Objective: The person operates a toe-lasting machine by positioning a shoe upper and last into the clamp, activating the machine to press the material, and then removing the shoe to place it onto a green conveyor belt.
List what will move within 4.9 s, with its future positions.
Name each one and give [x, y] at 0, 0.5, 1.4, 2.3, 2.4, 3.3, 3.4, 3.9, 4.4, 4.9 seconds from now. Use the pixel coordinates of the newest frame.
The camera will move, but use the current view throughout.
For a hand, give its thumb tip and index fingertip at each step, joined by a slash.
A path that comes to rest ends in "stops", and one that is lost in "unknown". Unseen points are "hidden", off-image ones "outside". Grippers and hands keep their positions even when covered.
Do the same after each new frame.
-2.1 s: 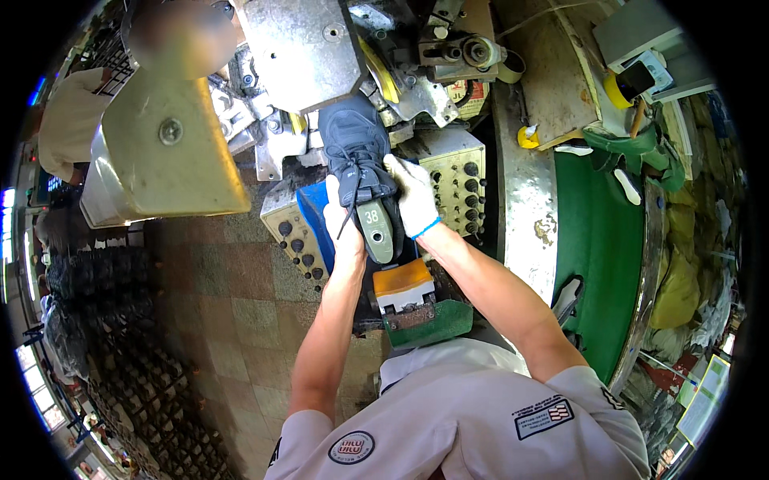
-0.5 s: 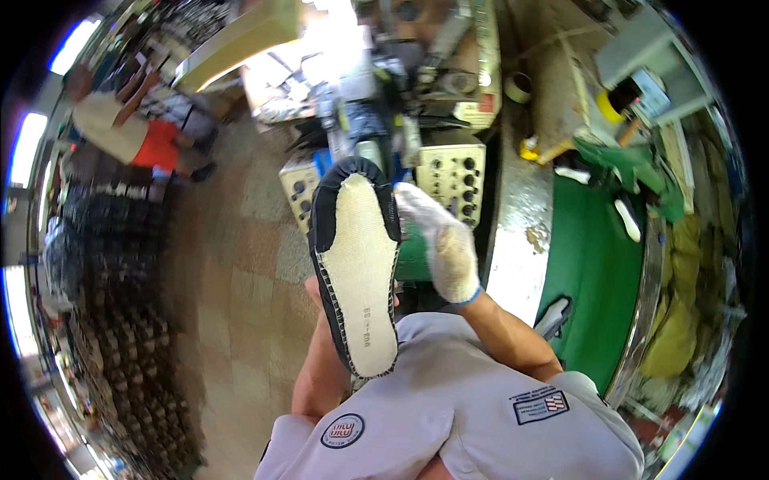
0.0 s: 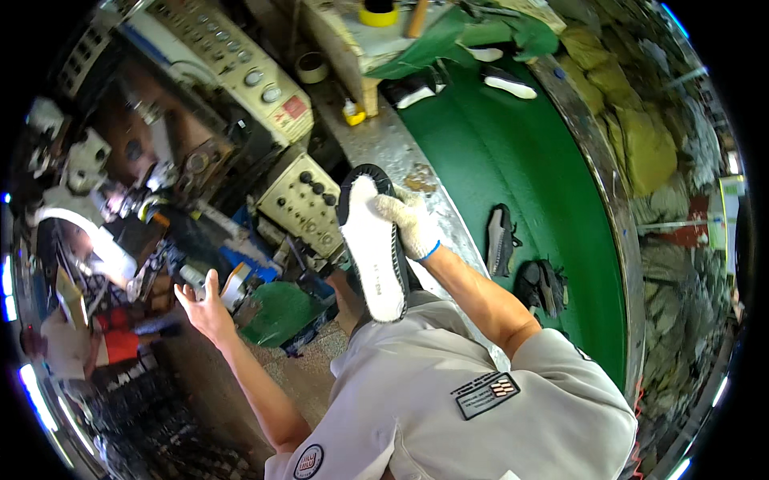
dark sneaker upper on a last: [180, 258] [222, 265] [356, 245] hidden hidden hidden hidden hidden [494, 219] [494, 219]
dark sneaker upper on a last: [374, 244] [486, 207] [473, 218] [473, 218] hidden hidden hidden hidden hidden hidden
dark sneaker upper on a last: [415, 91] [415, 91] [415, 91] [415, 91] [415, 91] [398, 142] [395, 151] [377, 207] [219, 268] [175, 252]
left hand: [207, 274]/[180, 283] [218, 277]/[225, 269] [323, 220]/[334, 213] [274, 276]/[266, 282] [276, 279]/[270, 284] [276, 277]/[269, 281] [276, 276]/[268, 280] [272, 250]/[274, 254] [202, 254]/[205, 253] [165, 245]/[163, 239]
right hand: [378, 201]/[367, 192] [468, 166]/[487, 163] [361, 210]/[347, 205] [476, 161]/[481, 165] [453, 129]/[457, 140] [420, 99]/[421, 102] [417, 106]/[417, 108] [346, 190]/[340, 190] [235, 236]/[231, 230] [193, 224]/[193, 213]

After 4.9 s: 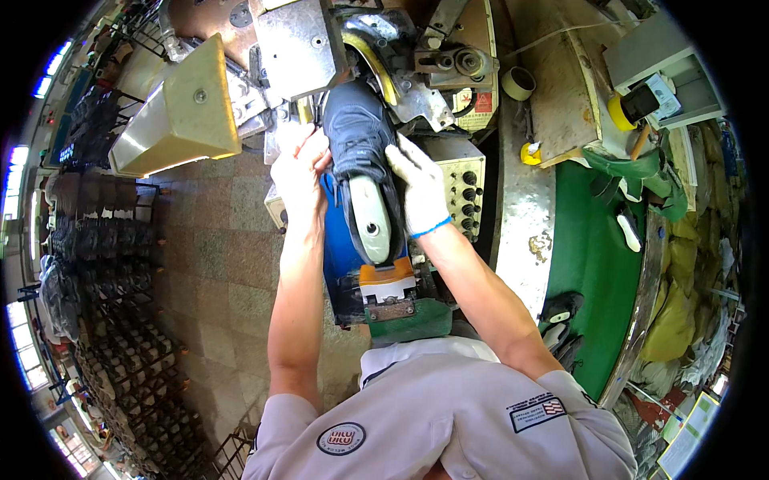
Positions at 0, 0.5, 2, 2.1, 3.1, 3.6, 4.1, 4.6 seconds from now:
dark sneaker upper on a last: [363, 172] [354, 164] [366, 174] [366, 174] [355, 185] [352, 189] [354, 218] [357, 250]
dark sneaker upper on a last: [627, 228] [627, 228] [627, 228] [627, 228] [625, 235] [595, 247] [467, 232] [380, 186]
left hand: [320, 140]/[312, 128] [325, 163]/[358, 162] [364, 196]/[326, 178] [364, 194]/[322, 178] [358, 170]/[331, 170] [332, 224]/[323, 226] [426, 175]/[431, 172] [330, 146]/[328, 140]
right hand: [390, 152]/[386, 136] [384, 146]/[377, 144] [528, 237]/[520, 234] [533, 241]/[526, 239] [621, 227]/[628, 253] [594, 262]/[585, 247] [504, 221]/[480, 199] [411, 171]/[408, 151]

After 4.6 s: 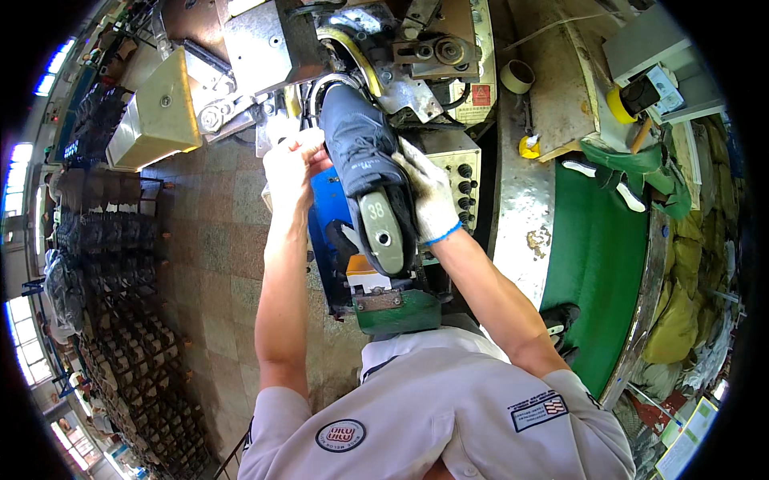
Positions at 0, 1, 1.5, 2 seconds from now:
dark sneaker upper on a last: [369, 178] [352, 162] [365, 160] [387, 154]
left hand: [318, 139]/[317, 133] [314, 155]/[349, 158] [323, 159]/[354, 161] [362, 247]/[337, 238]
right hand: [396, 162]/[395, 142] [370, 156]/[368, 146] [385, 143]/[373, 151] [519, 239]/[502, 230]

